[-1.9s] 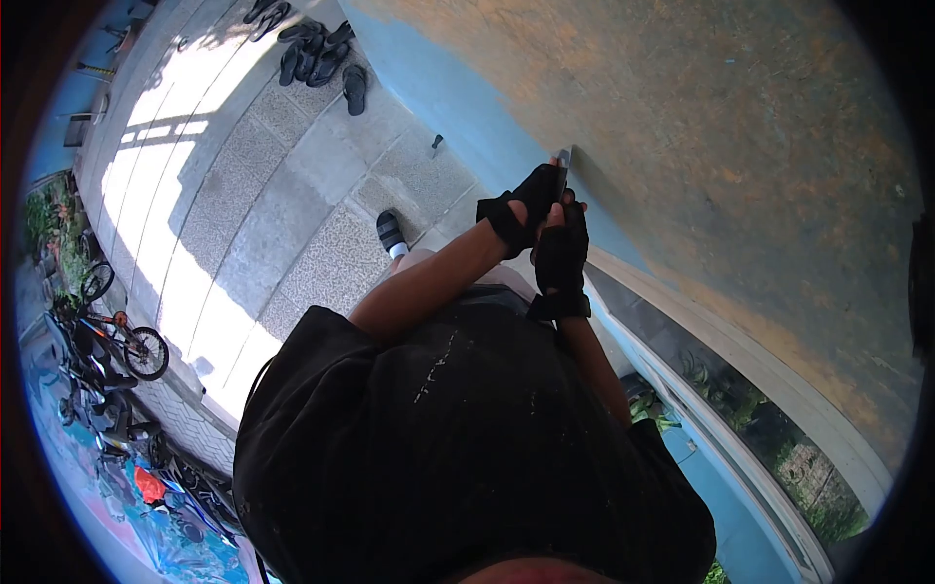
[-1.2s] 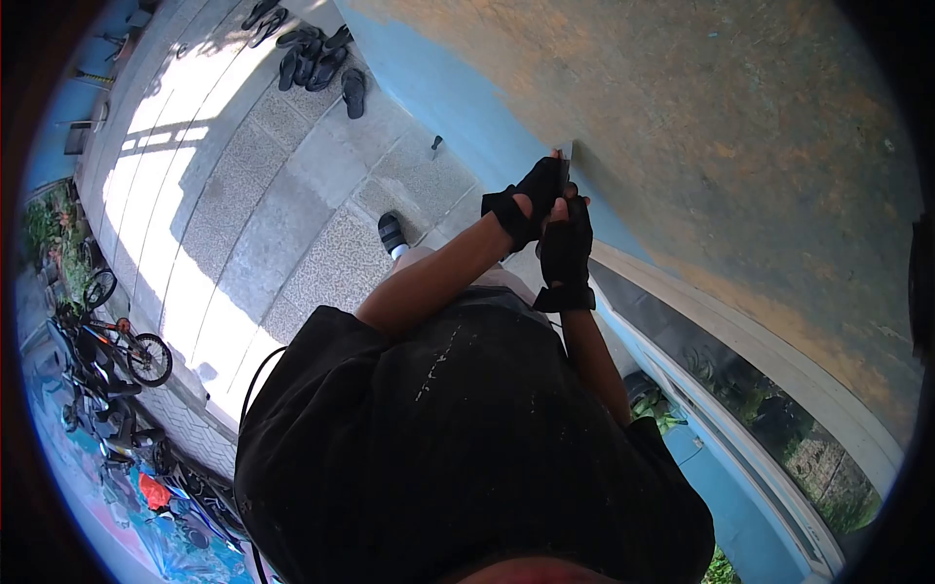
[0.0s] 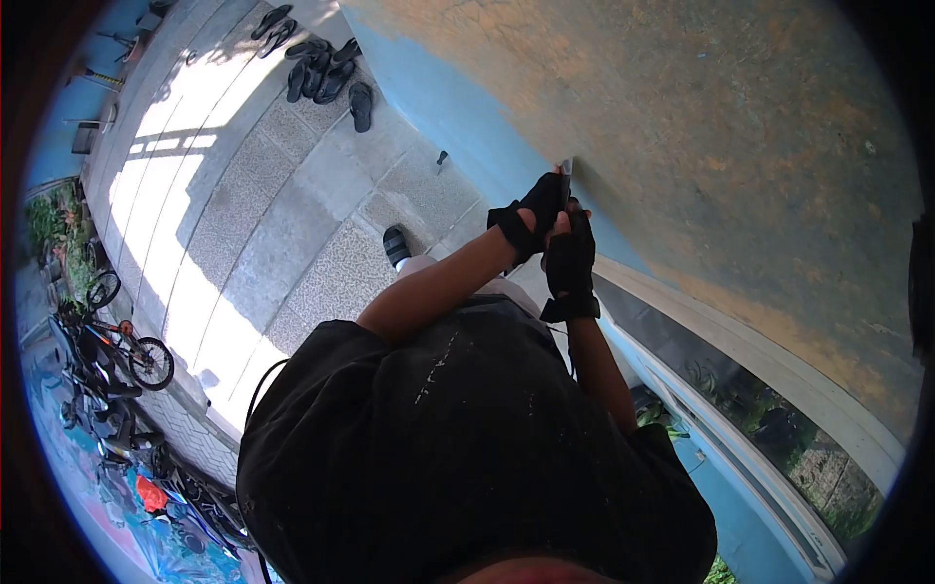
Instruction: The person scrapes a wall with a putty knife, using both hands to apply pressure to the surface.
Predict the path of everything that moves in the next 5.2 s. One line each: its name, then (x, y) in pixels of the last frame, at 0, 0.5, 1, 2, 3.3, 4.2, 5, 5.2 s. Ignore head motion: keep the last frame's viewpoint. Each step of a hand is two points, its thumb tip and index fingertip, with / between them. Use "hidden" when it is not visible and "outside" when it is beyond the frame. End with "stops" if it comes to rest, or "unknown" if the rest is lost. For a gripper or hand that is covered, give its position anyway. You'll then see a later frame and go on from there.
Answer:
metal putty knife: (567, 185) (533, 155) (546, 162) (555, 172) (539, 159) (513, 183) (500, 214) (503, 222)
left hand: (553, 165)/(567, 194) (522, 137)/(538, 161) (535, 145)/(544, 173) (540, 154)/(557, 183) (525, 139)/(540, 172) (462, 151)/(460, 149) (416, 276)/(427, 234) (406, 314)/(426, 291)
right hand: (564, 212)/(562, 202) (532, 183)/(539, 168) (540, 188)/(543, 178) (554, 202)/(555, 191) (540, 185)/(537, 173) (498, 199)/(512, 181) (468, 241)/(493, 226) (470, 252)/(498, 233)

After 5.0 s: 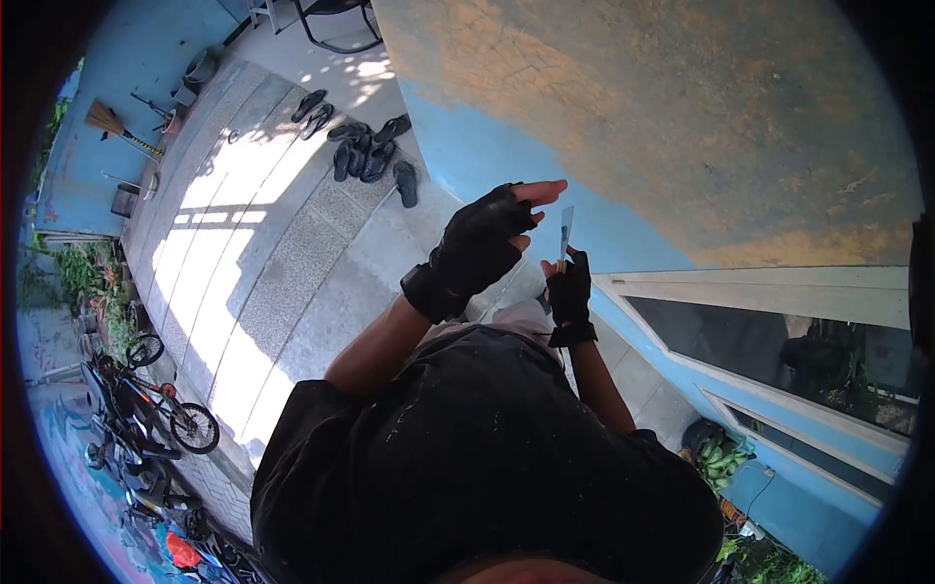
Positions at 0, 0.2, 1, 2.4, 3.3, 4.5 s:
metal putty knife: (565, 238) (570, 242) (600, 235) (536, 204) (608, 221) (596, 205)
left hand: (547, 233)/(549, 206) (544, 259)/(553, 246) (737, 321)/(816, 356) (504, 180)/(537, 207) (618, 233)/(607, 204) (606, 218)/(601, 202)
right hand: (543, 264)/(561, 250) (548, 270)/(567, 253) (582, 263)/(597, 243) (515, 228)/(531, 219) (612, 232)/(603, 232) (593, 231)/(593, 231)

